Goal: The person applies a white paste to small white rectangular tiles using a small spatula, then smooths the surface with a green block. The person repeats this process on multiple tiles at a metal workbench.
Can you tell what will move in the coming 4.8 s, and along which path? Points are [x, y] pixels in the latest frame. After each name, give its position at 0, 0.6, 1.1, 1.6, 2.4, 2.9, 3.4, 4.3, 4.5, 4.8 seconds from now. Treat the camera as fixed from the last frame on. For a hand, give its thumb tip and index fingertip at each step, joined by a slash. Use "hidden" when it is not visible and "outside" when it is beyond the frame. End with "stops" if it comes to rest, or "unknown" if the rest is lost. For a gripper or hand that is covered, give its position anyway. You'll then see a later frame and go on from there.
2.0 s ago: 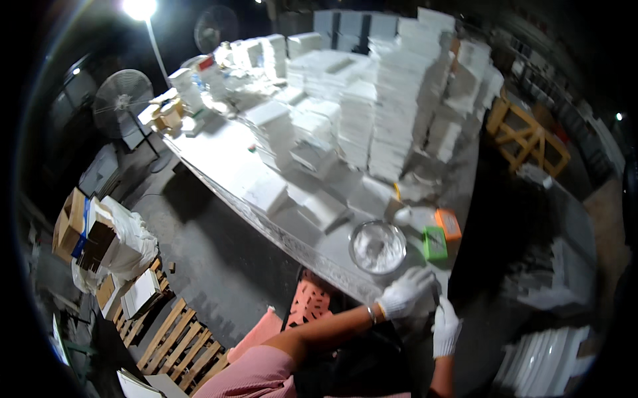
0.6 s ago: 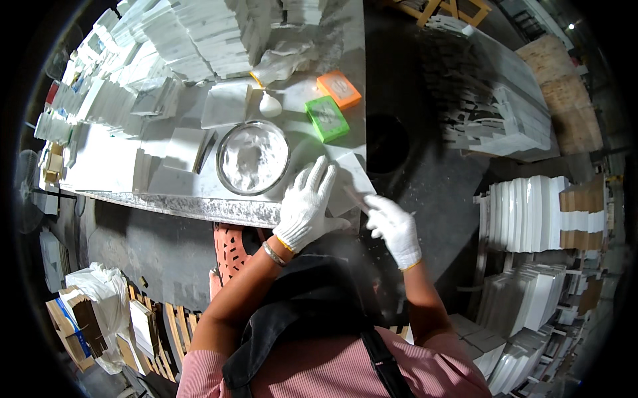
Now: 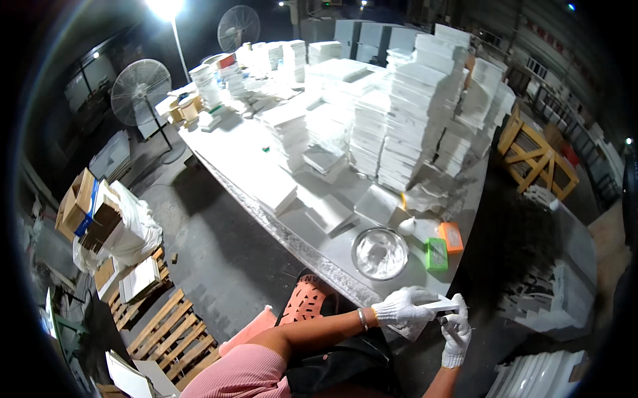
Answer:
small white square tile: [435, 304] [402, 302] [395, 325] [392, 322] [394, 322] [376, 317] [379, 315] [412, 310] [416, 312] [424, 311]
small flat metal spatula: [445, 318] [440, 317] [436, 315] [404, 339] [451, 305] [393, 264] [398, 273] stops
green sanding block: [436, 254] [436, 254] [436, 254] [436, 254] [436, 254] [436, 254] [436, 254] [433, 248] [438, 254] [460, 309]
left hand: [429, 317]/[436, 295] [397, 302]/[406, 293] [389, 313]/[398, 310] [388, 309]/[397, 305] [392, 317]/[397, 308] [371, 311]/[377, 301] [378, 313]/[382, 302] [420, 302]/[419, 275] [416, 303]/[420, 278] [421, 318]/[431, 293]
right hand: [445, 323]/[447, 313] [416, 330]/[415, 327] [438, 325]/[440, 318] [409, 341]/[411, 333] [452, 318]/[452, 310] [406, 266]/[406, 258] [393, 301]/[407, 281] [421, 261]/[439, 252] [432, 263]/[447, 254] [462, 320]/[466, 304]

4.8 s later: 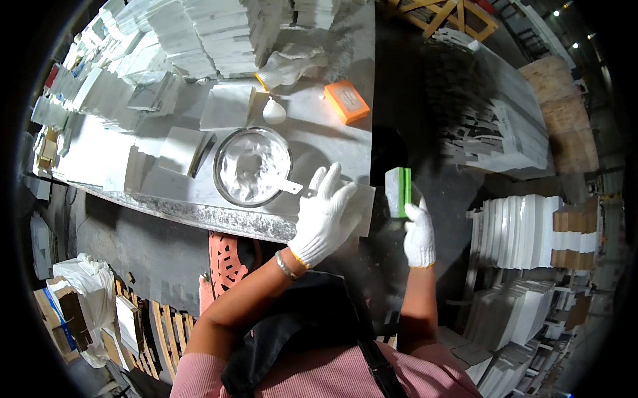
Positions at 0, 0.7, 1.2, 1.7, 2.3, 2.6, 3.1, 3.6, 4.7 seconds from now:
green sanding block: [399, 192] [384, 186] [379, 195] [376, 200] [403, 203] [402, 207] [387, 204] [384, 194] [383, 192]
left hand: [352, 219]/[349, 183] [348, 238]/[349, 190] [348, 236]/[349, 190] [346, 236]/[348, 191] [360, 231]/[361, 195] [343, 229]/[354, 186] [347, 229]/[356, 189] stops
right hand: [407, 204]/[405, 179] [378, 193]/[393, 174] [371, 206]/[395, 180] [369, 206]/[393, 180] [407, 204]/[408, 186] [405, 210]/[406, 185] [383, 209]/[392, 182] [378, 205]/[391, 176] [377, 198]/[392, 171]

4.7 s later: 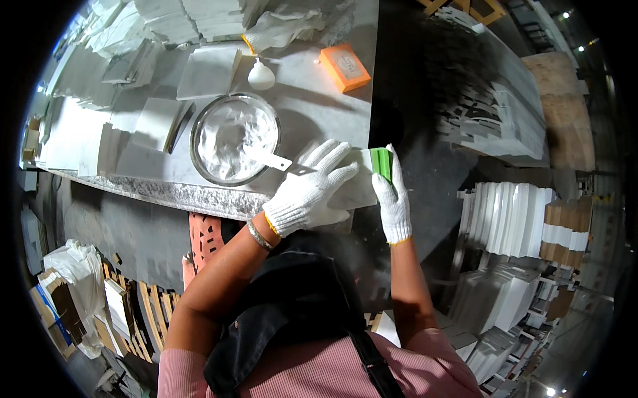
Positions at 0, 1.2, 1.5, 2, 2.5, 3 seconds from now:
small white square tile: [352, 180] [354, 195] [354, 198] [337, 242] [328, 241] [324, 222]
green sanding block: [382, 170] [310, 92] stops
left hand: [341, 212]/[352, 168] [345, 229]/[350, 184] [354, 233]/[343, 180] [333, 245]/[337, 217] [323, 240]/[327, 214] [317, 227]/[316, 199]
right hand: [374, 176]/[392, 148] [367, 206]/[366, 187] [365, 247]/[371, 205] [356, 249]/[354, 226] [403, 207]/[385, 202] [349, 241]/[344, 230]

